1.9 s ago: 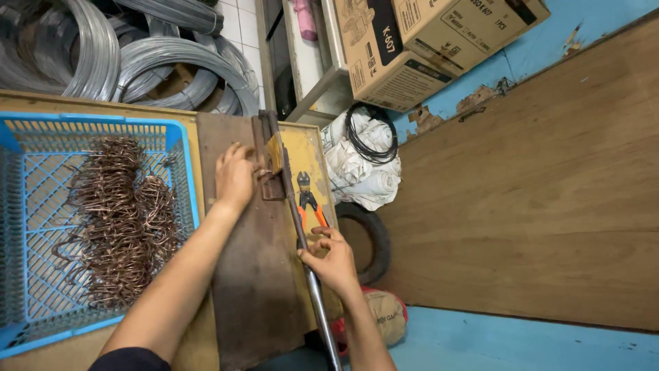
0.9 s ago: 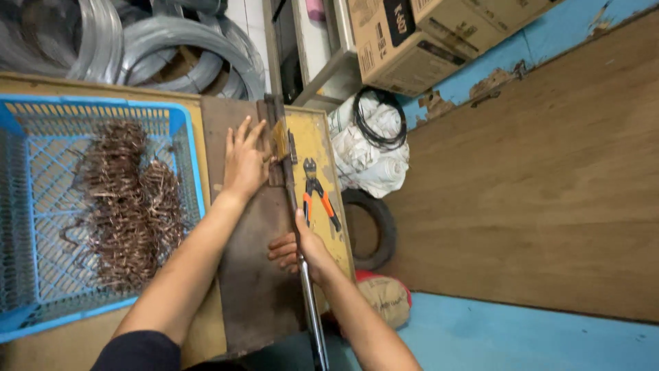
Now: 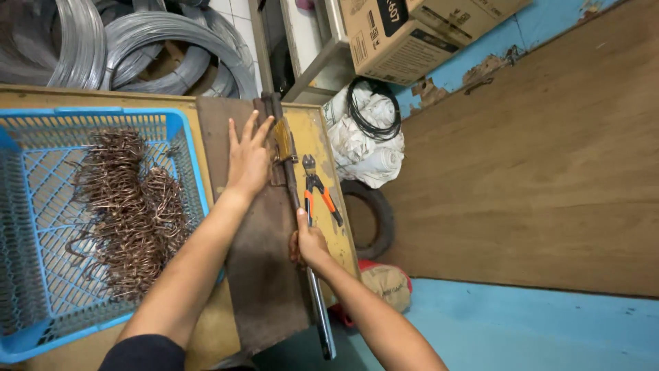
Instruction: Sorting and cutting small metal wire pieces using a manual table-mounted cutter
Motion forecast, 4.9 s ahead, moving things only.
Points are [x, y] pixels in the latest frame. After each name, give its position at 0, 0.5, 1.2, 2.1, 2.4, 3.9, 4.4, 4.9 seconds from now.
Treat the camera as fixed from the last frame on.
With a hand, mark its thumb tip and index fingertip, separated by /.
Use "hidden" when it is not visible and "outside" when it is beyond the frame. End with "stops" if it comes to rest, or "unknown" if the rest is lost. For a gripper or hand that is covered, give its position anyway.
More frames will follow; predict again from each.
long metal cutter lever: [300, 221] [297, 217] [296, 216] [327, 222] [329, 221] [298, 225] stops
left hand: [275, 154]/[274, 149] [277, 154]/[277, 154] [278, 154]/[273, 146] [272, 166]/[272, 159] [274, 169]/[272, 164] [150, 262]/[142, 246] [75, 298]/[81, 286] outside
right hand: [297, 207]/[287, 252] [299, 210]/[292, 242] [293, 210]/[284, 248] [314, 205]/[321, 207] [317, 208]/[326, 212] [180, 231]/[183, 226] [135, 235]/[124, 224] outside

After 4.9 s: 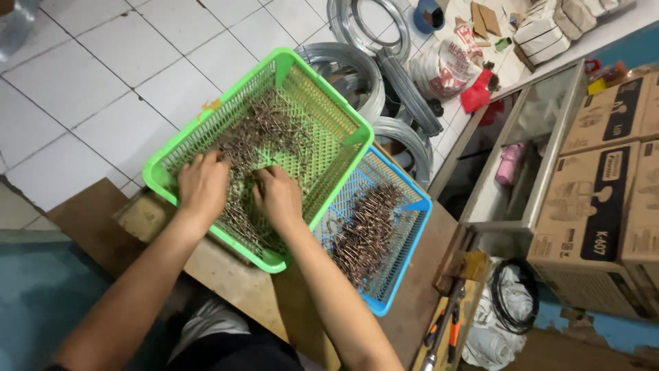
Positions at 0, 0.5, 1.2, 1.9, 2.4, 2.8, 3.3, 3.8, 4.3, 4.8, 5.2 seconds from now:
long metal cutter lever: [443, 325] [443, 325] [443, 325] [443, 325] [433, 333] [458, 346] [457, 342] [450, 337] [457, 339] [449, 333] [446, 329]
short copper wire piece: hidden hidden [312, 194] [423, 272] [455, 275] [445, 267] [454, 276] [458, 277] stops
left hand: [228, 181]/[229, 164] [225, 172]/[231, 172] [304, 199]/[311, 189] [409, 267]/[411, 265] [446, 271]/[447, 267] [439, 262]/[440, 258] [451, 274]/[452, 269] [456, 276]/[457, 272] [457, 275]/[458, 273] [464, 274]/[461, 268] [463, 269]/[462, 269]
right hand: [255, 187]/[256, 178] [251, 170]/[259, 156] [321, 190]/[324, 188] [429, 279]/[433, 277] [429, 336]/[435, 345] [453, 347]/[459, 357] [453, 347]/[458, 355] [456, 337]/[429, 330] [468, 330]/[438, 352] [456, 325]/[422, 346] [452, 325]/[420, 345]

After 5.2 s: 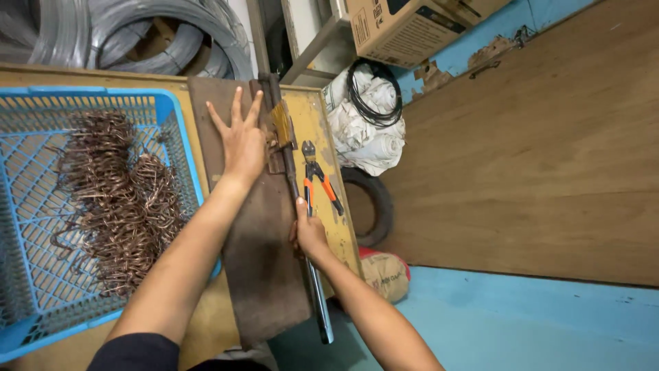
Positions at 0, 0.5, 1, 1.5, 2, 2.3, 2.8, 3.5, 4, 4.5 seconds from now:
long metal cutter lever: [298, 204] [298, 205] [301, 211] [324, 205] [301, 212] stops
short copper wire piece: [273, 142] [274, 145] [273, 145] [283, 157] [250, 178] [225, 202] [181, 195] hidden hidden hidden
left hand: [268, 134]/[269, 134] [261, 136]/[263, 127] [270, 139]/[270, 136] [280, 154]/[280, 155] [236, 184]/[233, 177] [209, 209]/[204, 203] [163, 215]/[161, 216] [99, 244]/[103, 229] outside outside
right hand: [297, 198]/[287, 240] [299, 200]/[287, 240] [297, 218]/[307, 220] [317, 203]/[324, 205] [299, 219]/[311, 222] [291, 214]/[309, 202] [197, 185]/[204, 178] [158, 163]/[143, 151] outside outside

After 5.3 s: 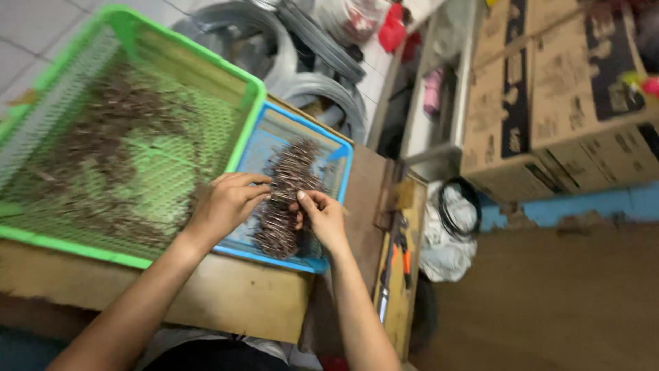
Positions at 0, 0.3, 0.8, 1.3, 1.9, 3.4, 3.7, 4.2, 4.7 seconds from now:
long metal cutter lever: [387, 270] [387, 270] [391, 266] [398, 272] [407, 273] [397, 265] stops
short copper wire piece: [285, 194] [338, 211] [380, 208] [381, 204] [387, 207] [395, 208] stops
left hand: [266, 197]/[272, 191] [326, 213]/[332, 208] [367, 210]/[368, 207] [375, 202]/[376, 200] [383, 209]/[383, 206] [396, 202]/[397, 206] [397, 204]/[398, 201] stops
right hand: [298, 194]/[294, 196] [351, 213]/[344, 217] [386, 267]/[394, 270] [393, 278]/[397, 283] [401, 278]/[407, 284] [402, 255]/[380, 285] [401, 255]/[375, 286] [396, 257]/[373, 284] [395, 256]/[372, 285]

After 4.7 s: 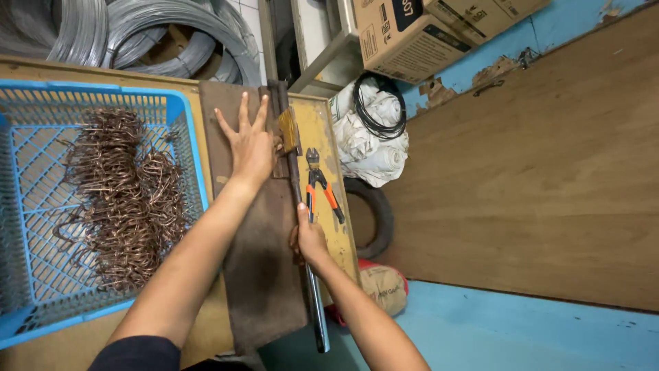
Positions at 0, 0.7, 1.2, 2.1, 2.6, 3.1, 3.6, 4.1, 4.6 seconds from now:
long metal cutter lever: [301, 211] [309, 218] [314, 210] [298, 210] stops
short copper wire piece: [281, 146] [277, 154] [280, 168] [192, 207] hidden hidden hidden hidden hidden
left hand: [273, 146]/[274, 140] [276, 155]/[275, 150] [266, 171]/[265, 167] [182, 213]/[177, 209] [155, 198]/[133, 169] [139, 191]/[118, 161] outside outside outside
right hand: [298, 204]/[287, 244] [304, 219]/[312, 223] [311, 215]/[320, 213] [195, 199]/[197, 203] [165, 150]/[168, 148] [153, 158]/[156, 149] outside outside outside

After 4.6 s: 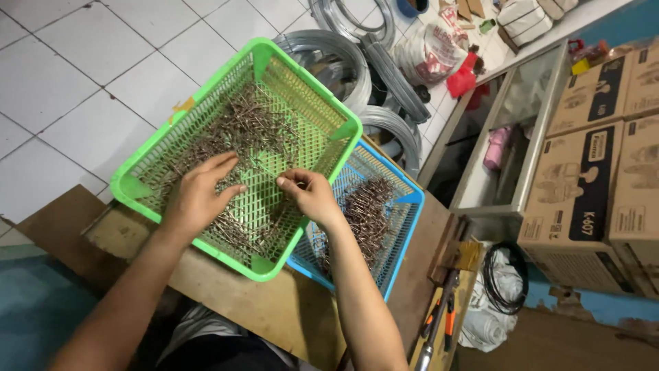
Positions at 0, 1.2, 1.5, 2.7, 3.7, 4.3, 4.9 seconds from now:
long metal cutter lever: [437, 319] [438, 322] [435, 323] [465, 336] [461, 332] [454, 324] [452, 318]
short copper wire piece: [276, 180] [430, 263] [447, 262] [443, 260] [458, 265] stops
left hand: [240, 187]/[237, 161] [415, 259]/[418, 256] [434, 259]/[436, 256] [442, 260]/[441, 256] [462, 259]/[456, 265] [460, 264]/[458, 260] [459, 263]/[456, 258]
right hand: [277, 181]/[278, 180] [435, 318]/[437, 324] [428, 325]/[433, 335] [458, 335]/[461, 343] [470, 322]/[443, 346] [458, 319]/[431, 345] [458, 316]/[426, 335]

